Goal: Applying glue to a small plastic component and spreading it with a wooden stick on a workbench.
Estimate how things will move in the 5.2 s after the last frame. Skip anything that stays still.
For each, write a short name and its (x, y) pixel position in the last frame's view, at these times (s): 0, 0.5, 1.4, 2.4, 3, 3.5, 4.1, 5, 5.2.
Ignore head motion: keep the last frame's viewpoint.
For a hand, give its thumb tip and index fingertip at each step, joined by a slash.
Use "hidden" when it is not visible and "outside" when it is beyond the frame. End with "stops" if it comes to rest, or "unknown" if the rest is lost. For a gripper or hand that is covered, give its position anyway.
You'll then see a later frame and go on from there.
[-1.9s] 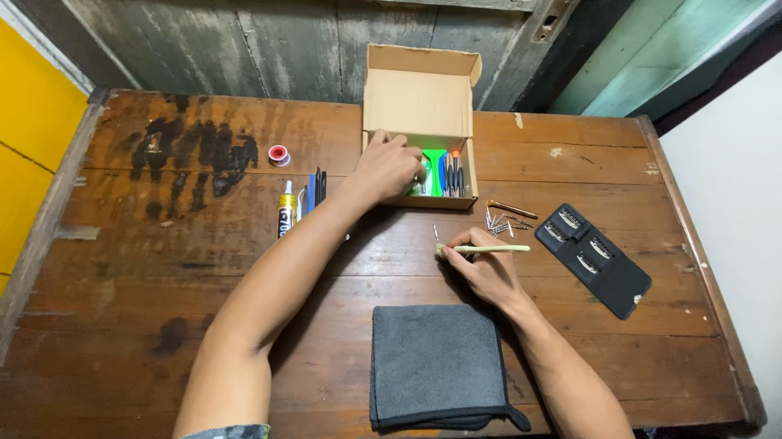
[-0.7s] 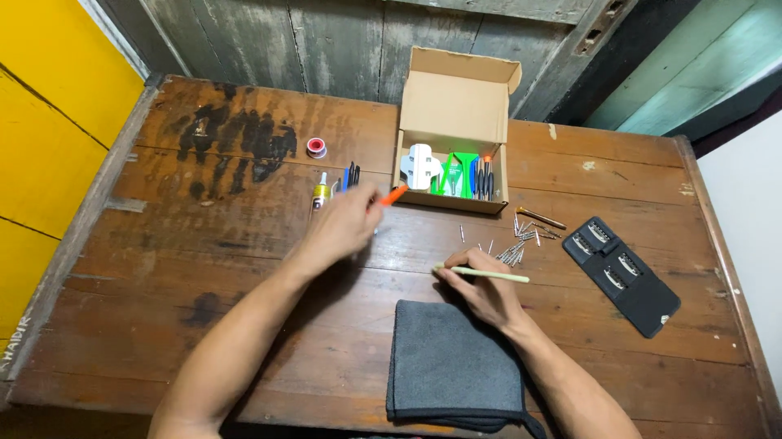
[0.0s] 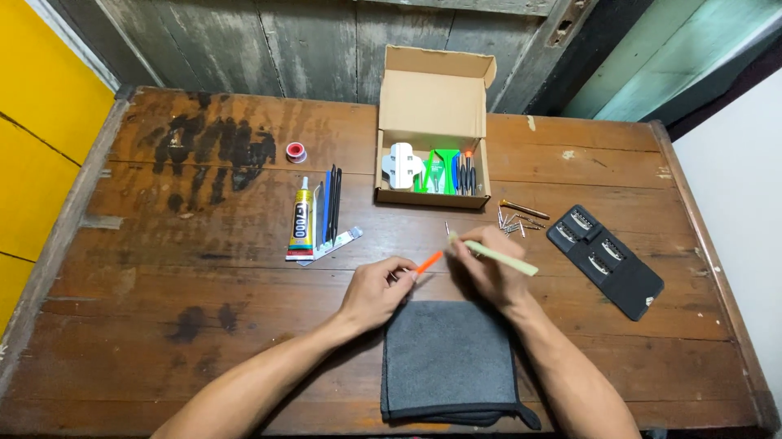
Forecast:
pale green toothbrush-like brush: (494, 255) (499, 253) (481, 278) (494, 259) (482, 256) (483, 269) (487, 253) (488, 259) (497, 249)
small orange plastic pry tool: (426, 263) (419, 261) (421, 262) (416, 254) (419, 264) (409, 266) (418, 258) stops
right hand: (453, 245)/(455, 244) (453, 243)/(458, 241) (435, 263)/(437, 262) (449, 249)/(454, 247) (433, 260)/(438, 255) (433, 263)/(438, 260) (446, 246)/(454, 246) (440, 258)/(447, 254) (449, 250)/(456, 246)

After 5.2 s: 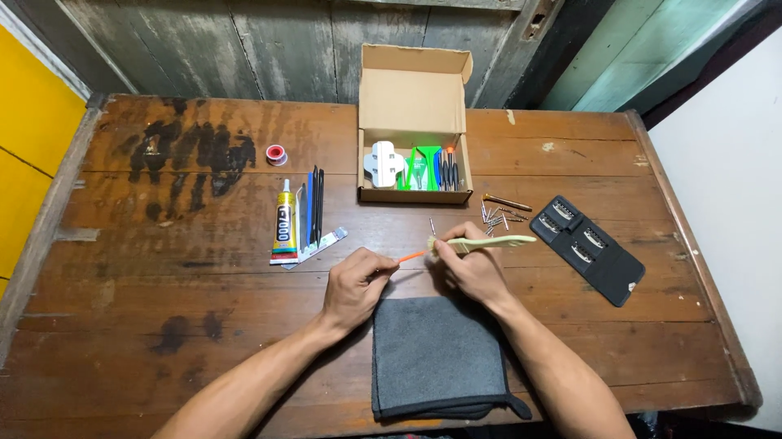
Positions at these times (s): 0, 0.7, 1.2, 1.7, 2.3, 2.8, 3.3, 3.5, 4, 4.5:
pale green toothbrush-like brush: (481, 243) (484, 263) (464, 267) (474, 250) (457, 271) (468, 251) (468, 264) (461, 257) (471, 265) (465, 256)
left hand: (391, 269)/(397, 266) (394, 261)/(392, 255) (393, 262)/(390, 256) (392, 259)/(389, 254) (391, 258)/(387, 253) (391, 258)/(388, 252) (393, 261)/(390, 255) (387, 257)/(384, 251) (390, 258)/(386, 253) (394, 267)/(395, 265)
right hand: (434, 246)/(441, 241) (437, 246)/(441, 245) (426, 254)/(428, 253) (437, 239)/(440, 238) (419, 256)/(420, 257) (434, 235)/(436, 236) (427, 245)/(430, 244) (430, 246)/(433, 245) (425, 246)/(428, 245) (424, 252)/(427, 248)

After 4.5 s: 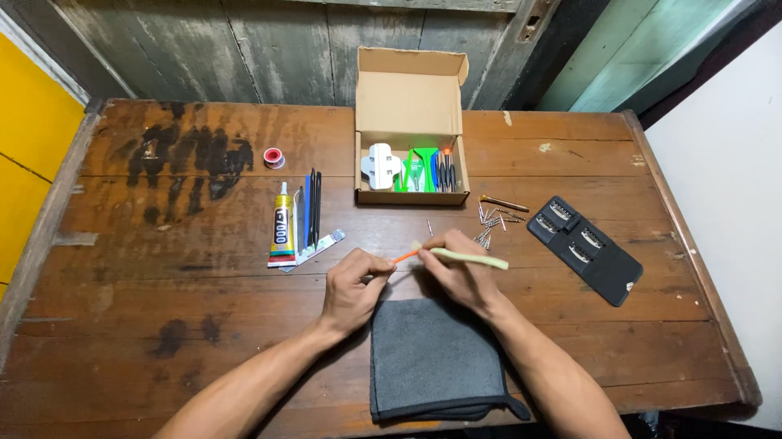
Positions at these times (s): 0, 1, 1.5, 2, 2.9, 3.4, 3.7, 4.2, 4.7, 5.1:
pale green toothbrush-like brush: (462, 256) (475, 254) (460, 256) (454, 277) (449, 279) (460, 293) (462, 288) (450, 278) (469, 290) (459, 288)
small orange plastic pry tool: (403, 257) (405, 263) (400, 260) (400, 267) (393, 259) (398, 270) (398, 271) (397, 264) (401, 276) (400, 273)
right hand: (421, 252)/(423, 249) (426, 260)/(429, 254) (421, 261)/(422, 257) (412, 275)/(410, 270) (421, 272)/(418, 271) (413, 283)/(410, 280) (417, 278)/(415, 275) (425, 268)/(427, 265) (418, 283)/(417, 280) (417, 280)/(413, 279)

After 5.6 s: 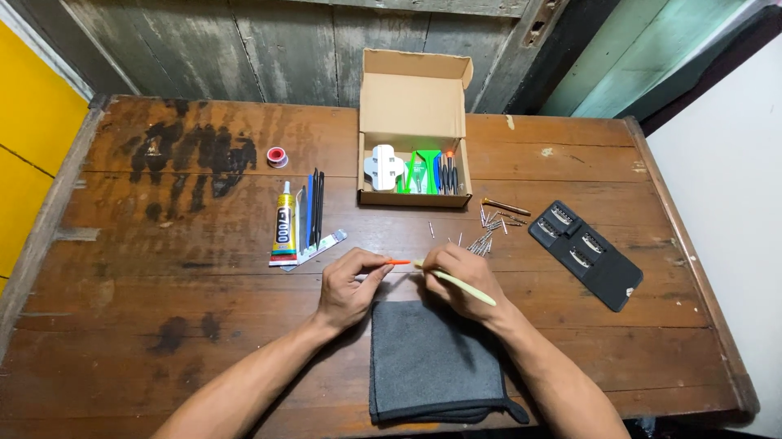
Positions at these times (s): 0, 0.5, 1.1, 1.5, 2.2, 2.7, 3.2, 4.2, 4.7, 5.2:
pale green toothbrush-like brush: (456, 282) (461, 289) (450, 278) (467, 294) (461, 290) (457, 274) (456, 270) (454, 279) (455, 273) (448, 281)
small orange plastic pry tool: (396, 262) (401, 269) (399, 263) (402, 271) (399, 269) (397, 265) (393, 262) (407, 261) (414, 260) (414, 262)
left hand: (389, 267)/(390, 264) (399, 274)/(400, 269) (388, 267)/(390, 261) (399, 275)/(402, 271) (397, 271)/(399, 266) (388, 263)/(387, 258) (391, 263)/(392, 257) (400, 278)/(406, 268) (404, 281)/(406, 270) (400, 281)/(399, 274)
right hand: (424, 272)/(427, 272) (418, 279)/(416, 277) (423, 274)/(424, 272) (420, 281)/(418, 278) (418, 286)/(416, 281) (419, 274)/(415, 271) (416, 276)/(414, 274) (414, 276)/(412, 271) (423, 267)/(421, 265) (409, 274)/(406, 272)

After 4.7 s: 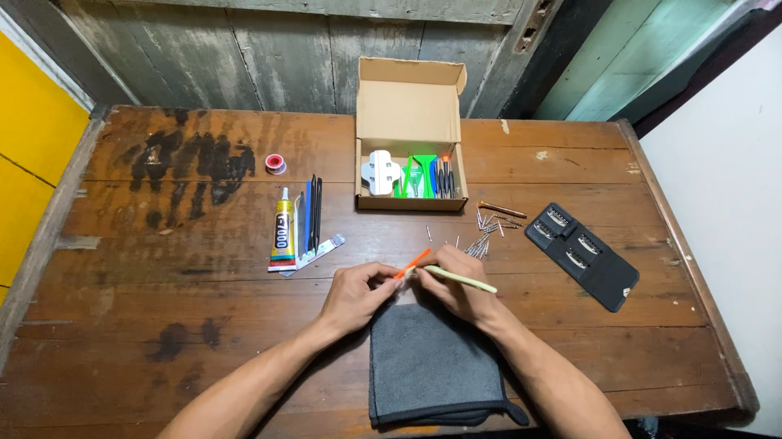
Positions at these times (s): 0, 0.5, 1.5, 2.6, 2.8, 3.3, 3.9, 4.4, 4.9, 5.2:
pale green toothbrush-like brush: (452, 276) (445, 284) (451, 275) (453, 286) (456, 286) (451, 295) (453, 301) (451, 301) (449, 308) (447, 308)
right hand: (420, 270)/(418, 268) (406, 278)/(404, 275) (420, 268)/(418, 265) (417, 279)/(413, 278) (414, 285)/(412, 281) (411, 286)/(407, 279) (416, 293)/(411, 287) (415, 294)/(410, 282) (412, 293)/(407, 288) (407, 293)/(406, 288)

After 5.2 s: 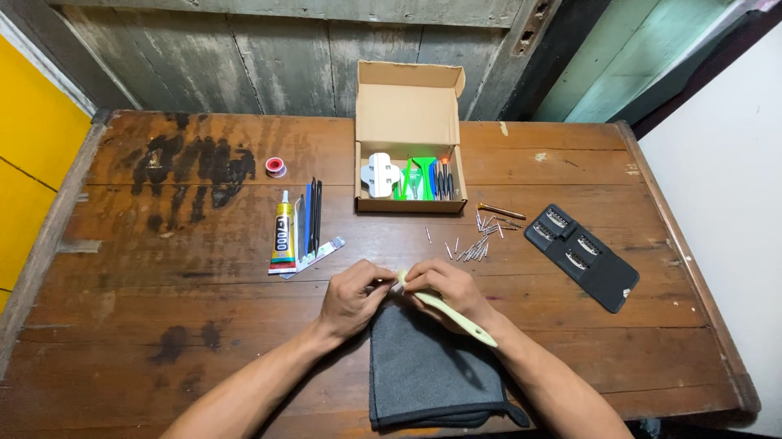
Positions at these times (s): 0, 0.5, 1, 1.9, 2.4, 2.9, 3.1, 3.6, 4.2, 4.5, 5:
pale green toothbrush-like brush: (447, 310) (454, 305) (452, 309) (461, 287) (452, 299) (461, 288) (449, 295) (450, 300) (465, 289) (448, 306) (449, 308)
right hand: (407, 294)/(406, 289) (415, 292)/(411, 287) (409, 296)/(405, 289) (416, 279)/(415, 275) (409, 290)/(406, 285) (416, 283)/(415, 277) (411, 286)/(408, 280) (406, 291)/(404, 285) (416, 277)/(418, 274) (402, 301)/(401, 298) (407, 287)/(407, 286)

